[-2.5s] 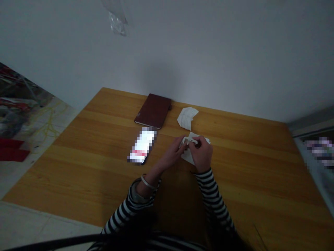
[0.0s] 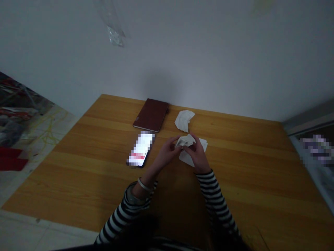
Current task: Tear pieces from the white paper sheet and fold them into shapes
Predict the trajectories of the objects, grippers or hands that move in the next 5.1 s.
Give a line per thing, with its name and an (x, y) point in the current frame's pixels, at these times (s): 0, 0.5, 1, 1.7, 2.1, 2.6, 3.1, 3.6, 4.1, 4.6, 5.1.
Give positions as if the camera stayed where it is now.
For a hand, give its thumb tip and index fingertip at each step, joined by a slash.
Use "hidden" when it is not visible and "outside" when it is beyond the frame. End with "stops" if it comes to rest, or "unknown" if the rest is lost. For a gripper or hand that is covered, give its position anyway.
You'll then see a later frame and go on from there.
small folded white paper shape: (185, 142) (184, 146) (184, 148) (179, 139) (173, 134) stops
white paper sheet with faint writing: (194, 151) (194, 151) (194, 151) (194, 151) (194, 151) (193, 150) (187, 159) (182, 169) (178, 169) (189, 165) (188, 163)
left hand: (182, 147)/(183, 137) (176, 149)/(183, 140) (176, 152)/(182, 140) (171, 144)/(176, 134) (171, 139)/(168, 128) (181, 156)/(183, 148) (174, 148)/(181, 146) (179, 163)/(182, 157) (177, 160)/(180, 155) (182, 166)/(187, 159) (180, 161)/(185, 157)
right hand: (185, 146)/(189, 133) (189, 150)/(185, 137) (187, 151)/(186, 141) (182, 145)/(182, 131) (190, 153)/(192, 141) (185, 162)/(186, 150) (187, 169)/(177, 162) (189, 174)/(187, 165) (189, 172)/(186, 170) (197, 168)/(198, 172) (195, 166)/(201, 173)

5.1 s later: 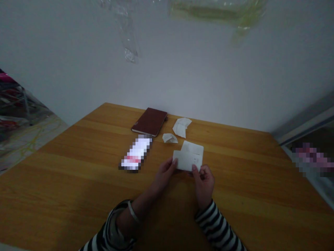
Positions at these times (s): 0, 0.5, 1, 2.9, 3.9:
white paper sheet with faint writing: (186, 161) (185, 161) (185, 164) (199, 159) (178, 172)
left hand: (178, 160)/(183, 159) (177, 159)/(181, 159) (177, 160)/(181, 163) (149, 147)/(156, 147) (179, 167)/(181, 167)
right hand: (194, 166)/(200, 176) (192, 166)/(199, 176) (195, 165)/(194, 171) (199, 165)/(200, 154) (187, 176)/(186, 160)

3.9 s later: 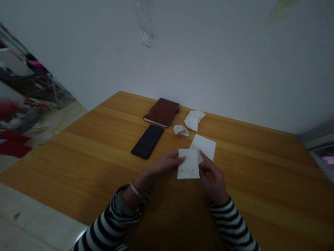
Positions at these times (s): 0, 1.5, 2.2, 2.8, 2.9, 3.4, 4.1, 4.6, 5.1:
white paper sheet with faint writing: (188, 164) (198, 156) (197, 158) (198, 156) (200, 158) (199, 159) (200, 157) (198, 157) (197, 157)
left hand: (190, 159)/(192, 159) (195, 160)/(191, 164) (192, 157)/(193, 147) (194, 159)/(192, 164) (195, 160)/(194, 166) (193, 158)/(196, 155) (195, 162)/(192, 158) (190, 156)/(184, 153) (190, 157)/(190, 154)
right hand: (198, 169)/(198, 153) (201, 166)/(200, 166) (200, 164)/(204, 171) (201, 163)/(201, 171) (203, 162)/(203, 172) (200, 163)/(204, 172) (203, 161)/(206, 170) (198, 160)/(202, 169) (198, 160)/(202, 168)

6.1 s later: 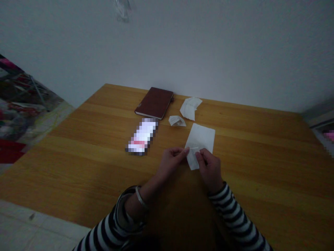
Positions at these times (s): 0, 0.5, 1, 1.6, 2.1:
left hand: (191, 150)/(191, 157) (189, 149)/(188, 158) (194, 156)/(192, 169) (193, 152)/(190, 163) (193, 152)/(192, 159)
right hand: (197, 153)/(198, 162) (194, 154)/(196, 160) (202, 149)/(202, 154) (196, 153)/(199, 163) (198, 155)/(199, 163)

